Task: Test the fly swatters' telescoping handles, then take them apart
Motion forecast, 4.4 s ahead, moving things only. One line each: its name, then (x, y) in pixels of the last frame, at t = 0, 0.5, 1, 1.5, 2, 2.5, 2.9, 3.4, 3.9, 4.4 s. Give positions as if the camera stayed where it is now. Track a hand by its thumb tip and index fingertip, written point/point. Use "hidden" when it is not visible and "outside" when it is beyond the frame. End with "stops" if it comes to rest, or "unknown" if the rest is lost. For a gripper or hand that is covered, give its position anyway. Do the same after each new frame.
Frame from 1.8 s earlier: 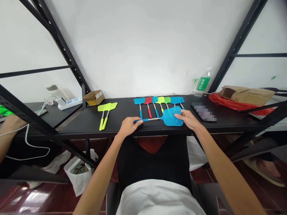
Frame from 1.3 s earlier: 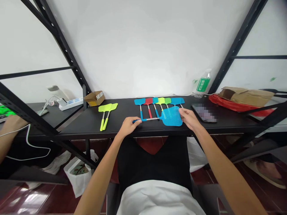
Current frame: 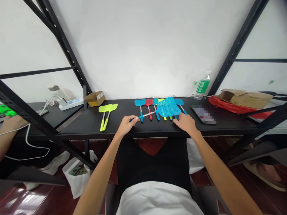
blue telescoping fly swatter: (157, 111) (159, 116) (161, 121) (162, 121) (161, 120) stops
left hand: (138, 118)/(140, 122) (140, 120)/(141, 122) (141, 122)/(141, 121) (142, 122)/(142, 123) (141, 121)/(141, 123) (140, 120)/(139, 118) (141, 121)/(140, 119) (140, 118)/(139, 125) (138, 118)/(137, 118) (134, 113)/(137, 119)
right hand: (176, 120)/(177, 117) (180, 109)/(175, 113) (176, 118)/(173, 117) (177, 120)/(175, 118) (179, 118)/(178, 120) (181, 113)/(175, 114) (177, 122)/(175, 120) (179, 120)/(178, 119) stops

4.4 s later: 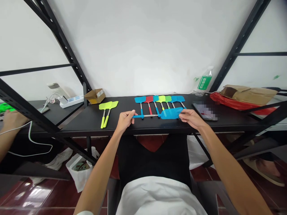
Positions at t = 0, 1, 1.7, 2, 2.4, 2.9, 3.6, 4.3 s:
left hand: (134, 110)/(137, 116) (142, 119)/(140, 116) (139, 113)/(136, 123) (138, 113)/(137, 120) (136, 112)/(135, 116) (136, 111)/(133, 122) (135, 112)/(134, 116) (132, 109)/(131, 120)
right hand: (179, 115)/(178, 113) (178, 115)/(177, 116) (178, 117)/(179, 117) (179, 116)/(179, 116) (184, 108)/(178, 112) (179, 117)/(178, 116) stops

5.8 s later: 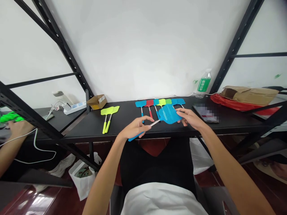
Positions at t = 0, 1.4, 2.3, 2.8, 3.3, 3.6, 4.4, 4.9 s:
blue telescoping fly swatter: (158, 121) (134, 110) stops
left hand: (152, 126)/(154, 123) (138, 117)/(135, 112) (147, 122)/(143, 113) (145, 120)/(144, 113) (152, 121)/(152, 114) (152, 120)/(153, 117) (153, 119)/(154, 115) (113, 115)/(109, 115)
right hand: (176, 112)/(173, 111) (173, 115)/(171, 117) stops

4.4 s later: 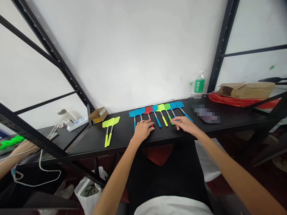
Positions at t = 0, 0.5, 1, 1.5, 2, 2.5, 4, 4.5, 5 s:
neon yellow telescoping fly swatter: (107, 130) (107, 130) (107, 129) (104, 124) (149, 116) (160, 128) (157, 131) (155, 133) (155, 133)
left hand: (154, 127)/(154, 123) (114, 127)/(111, 128) (108, 135)/(108, 133) (103, 130)/(103, 127) (141, 127)/(144, 124) (150, 133)/(153, 130) (156, 132)/(157, 130) stops
right hand: (173, 121)/(171, 123) (172, 122)/(171, 124) (173, 122)/(171, 124) (173, 122)/(171, 124) (175, 119)/(172, 119) (175, 119)/(173, 117) (173, 127)/(169, 125) (169, 129)/(168, 127) (169, 129)/(167, 128)

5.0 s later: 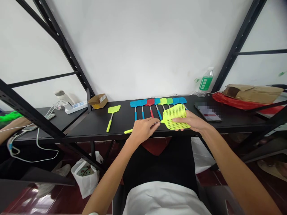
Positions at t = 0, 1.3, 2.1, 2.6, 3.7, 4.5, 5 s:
neon yellow telescoping fly swatter: (160, 122) (170, 122) (170, 124) (167, 122) (162, 118) (163, 115) (165, 115)
left hand: (159, 124)/(158, 121) (148, 121)/(149, 122) (153, 126)/(152, 123) (151, 122)/(149, 127) (148, 120)/(147, 120) (149, 118)/(149, 117) (155, 120)/(155, 119)
right hand: (173, 120)/(170, 120) (163, 122)/(162, 122) (166, 125)/(168, 129) (164, 123)/(166, 126) (171, 116)/(172, 101) unknown

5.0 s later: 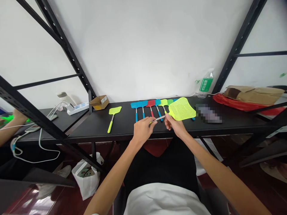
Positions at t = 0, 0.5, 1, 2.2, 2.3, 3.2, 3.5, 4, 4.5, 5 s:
neon yellow telescoping fly swatter: (165, 116) (168, 120) (167, 119) (168, 120) (168, 121) (173, 116) stops
left hand: (156, 121)/(156, 120) (159, 124)/(159, 126) (157, 124)/(156, 127) (157, 124)/(156, 131) (156, 125)/(155, 131) (147, 121)/(146, 123) (143, 117)/(143, 127) (139, 115)/(140, 120) (136, 115)/(136, 115) (129, 114)/(131, 121)
right hand: (166, 114)/(166, 121) (167, 115)/(173, 124) (170, 113)/(170, 124) (167, 114)/(173, 123) (167, 114)/(174, 123) (174, 110)/(181, 119) (174, 110)/(181, 119) (176, 109)/(181, 118) stops

